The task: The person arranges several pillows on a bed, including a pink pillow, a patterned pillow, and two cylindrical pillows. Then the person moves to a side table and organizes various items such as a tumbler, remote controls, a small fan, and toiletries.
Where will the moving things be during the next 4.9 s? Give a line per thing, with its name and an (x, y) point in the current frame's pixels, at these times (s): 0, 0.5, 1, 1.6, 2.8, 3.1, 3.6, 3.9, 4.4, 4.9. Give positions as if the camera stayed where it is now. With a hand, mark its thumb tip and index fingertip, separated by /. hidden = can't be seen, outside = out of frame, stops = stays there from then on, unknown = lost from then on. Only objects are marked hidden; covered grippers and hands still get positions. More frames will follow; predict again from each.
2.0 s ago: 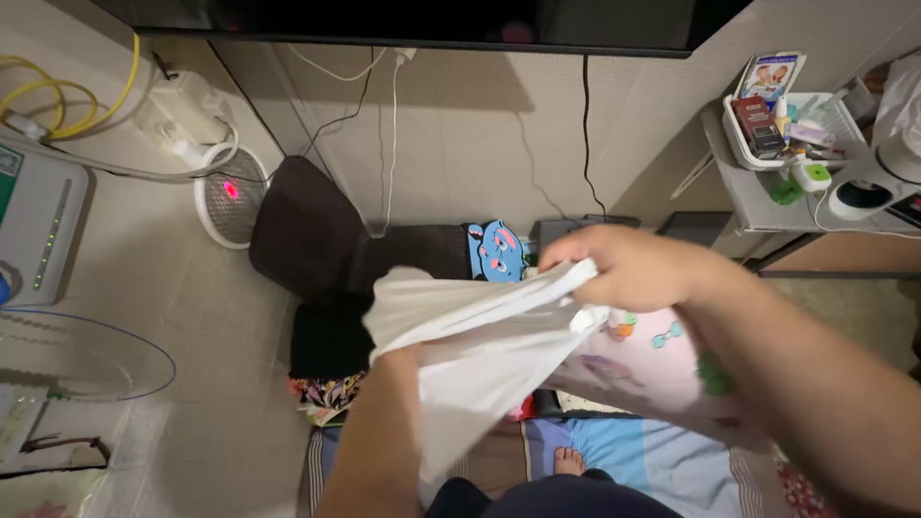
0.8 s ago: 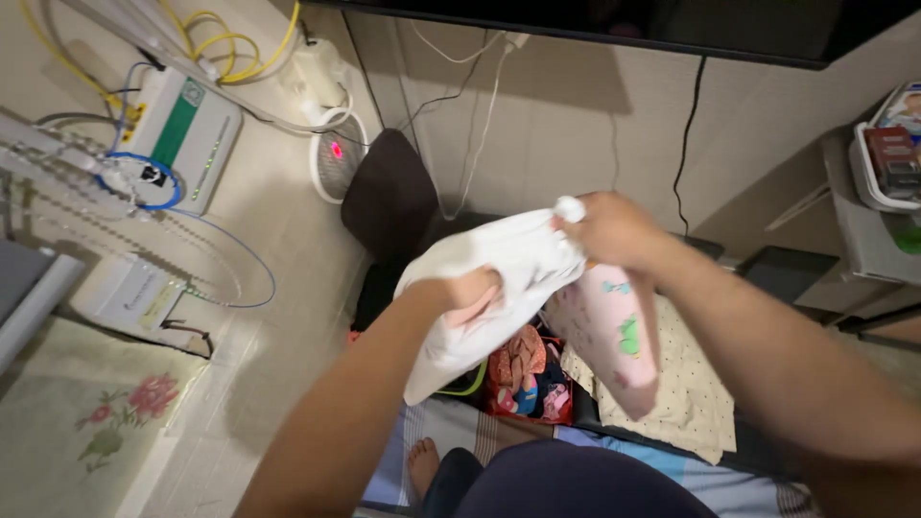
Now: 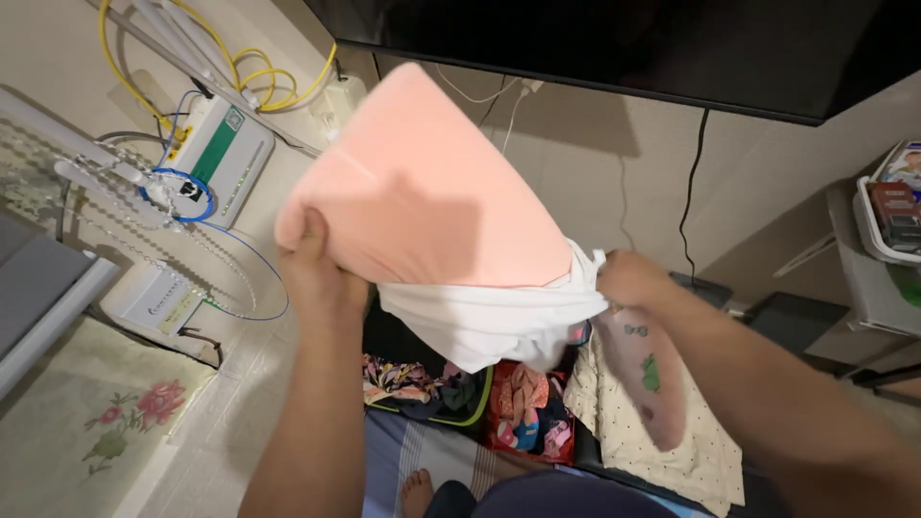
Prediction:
white cloth pillowcase: (497, 324) (487, 313) (540, 355) (543, 304) (481, 296) (481, 296) (481, 296) (481, 296) (481, 296) hidden
plain pink pillow: (424, 194) (378, 179) (320, 155) (372, 322) (438, 416) (490, 513) outside outside outside hidden
pink cartoon-patterned pillow: (643, 371) (607, 384) (604, 390) (577, 342) (582, 386) (585, 462) outside outside hidden outside
left hand: (307, 204)/(310, 191) (242, 209)/(237, 197) (241, 174)/(219, 175) (335, 325)/(325, 307) (396, 442)/(391, 428) outside outside outside outside unknown
right hand: (594, 283)/(602, 288) (578, 295)/(585, 293) (562, 323)/(570, 316) (549, 249)/(565, 262) (515, 363)/(498, 295) (519, 457)/(454, 412) outside outside unknown

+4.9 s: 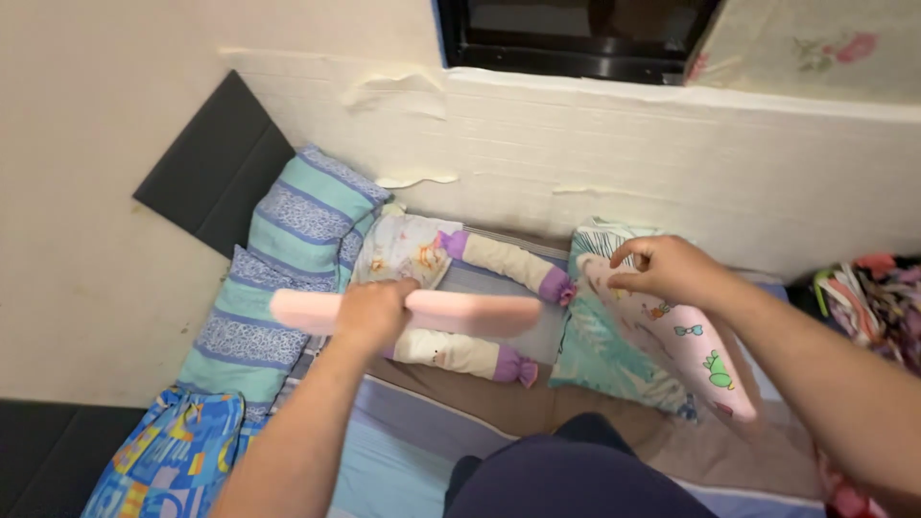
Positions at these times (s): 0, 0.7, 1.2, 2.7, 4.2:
plain pink pillow: (406, 312) (359, 258) (337, 225) (426, 200) (423, 205)
pink cartoon-patterned pillow: (673, 338) (636, 287) (653, 351) (531, 210) (525, 221)
left hand: (406, 309)/(413, 298) (363, 249)/(366, 238) (322, 214)/(336, 217) (426, 189)/(436, 187) (426, 206)/(427, 189)
right hand: (611, 284)/(614, 270) (598, 269)/(638, 255) (668, 316)/(679, 322) (572, 216)/(575, 210) (526, 230)/(531, 207)

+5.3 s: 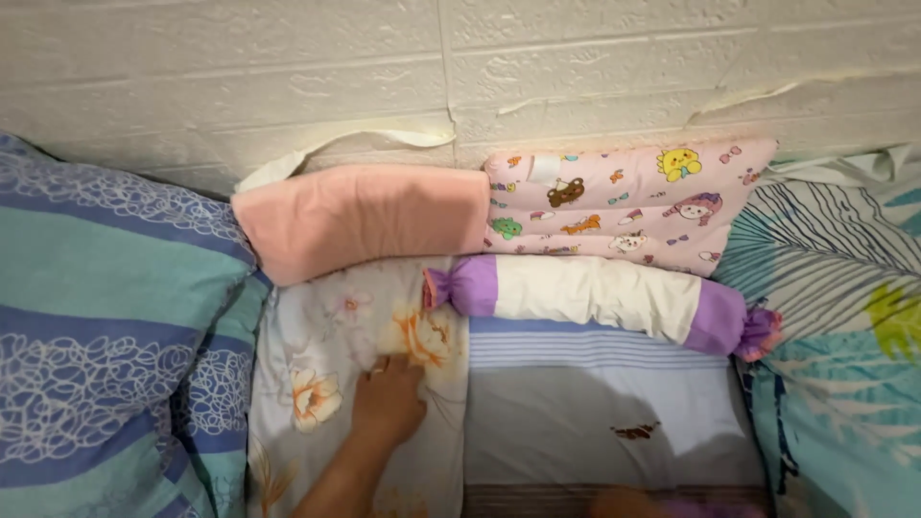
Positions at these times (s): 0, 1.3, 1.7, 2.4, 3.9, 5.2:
white and purple bolster: (597, 296) (597, 296) (597, 296) (602, 284) (594, 278) (594, 278)
white and purple bolster: hidden (585, 468) (592, 466) (608, 439) stops
left hand: (420, 402)/(420, 372) (489, 487)/(516, 440) (532, 517)/(513, 426) (498, 315)/(503, 308) (184, 286)/(112, 254) unknown

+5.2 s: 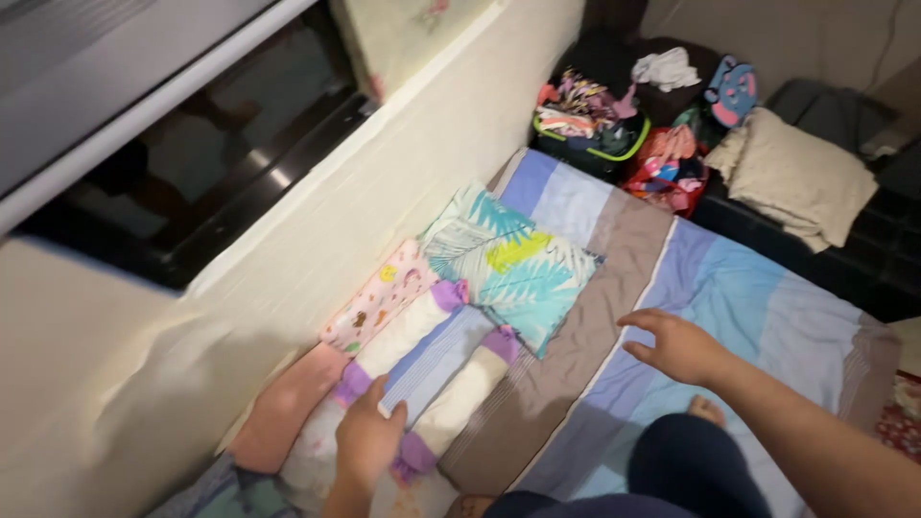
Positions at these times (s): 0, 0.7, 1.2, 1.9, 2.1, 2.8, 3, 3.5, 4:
left hand: (402, 404)/(386, 378) (667, 267)/(636, 248) (749, 167)/(720, 155) (752, 59)/(731, 56) (762, 72)/(742, 69) (771, 162)/(741, 165) (774, 163)/(736, 158) (769, 139)/(745, 140) (758, 147)/(726, 145)
right hand: (628, 346)/(620, 324) (914, 245)/(896, 231) outside outside outside (871, 206)/(870, 220) (857, 197)/(861, 214) (829, 202)/(828, 217) (821, 160)/(825, 185)

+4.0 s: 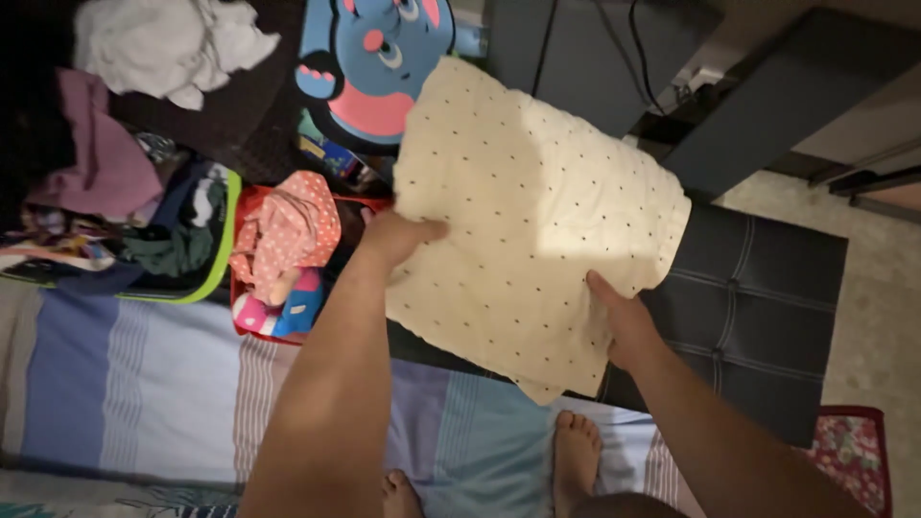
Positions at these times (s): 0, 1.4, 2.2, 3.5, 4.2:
cream polka-dot pillow: (532, 230) outside hidden hidden outside
right hand: (572, 259)/(601, 277) (869, 396)/(711, 382) unknown

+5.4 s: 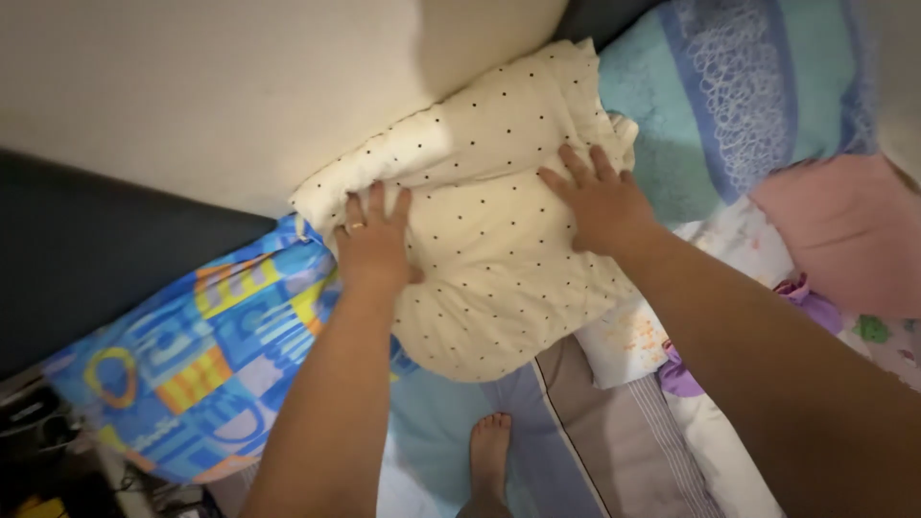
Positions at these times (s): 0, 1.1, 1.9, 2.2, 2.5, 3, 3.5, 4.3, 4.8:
left hand: (418, 278)/(404, 192) (460, 291)/(435, 221) (445, 282)/(427, 210) (446, 303)/(441, 245) (491, 390)/(478, 321) outside outside outside unknown
right hand: (579, 246)/(544, 172) (547, 242)/(531, 168) (548, 230)/(531, 173) (586, 280)/(584, 215) (746, 446)/(769, 375) outside outside outside unknown

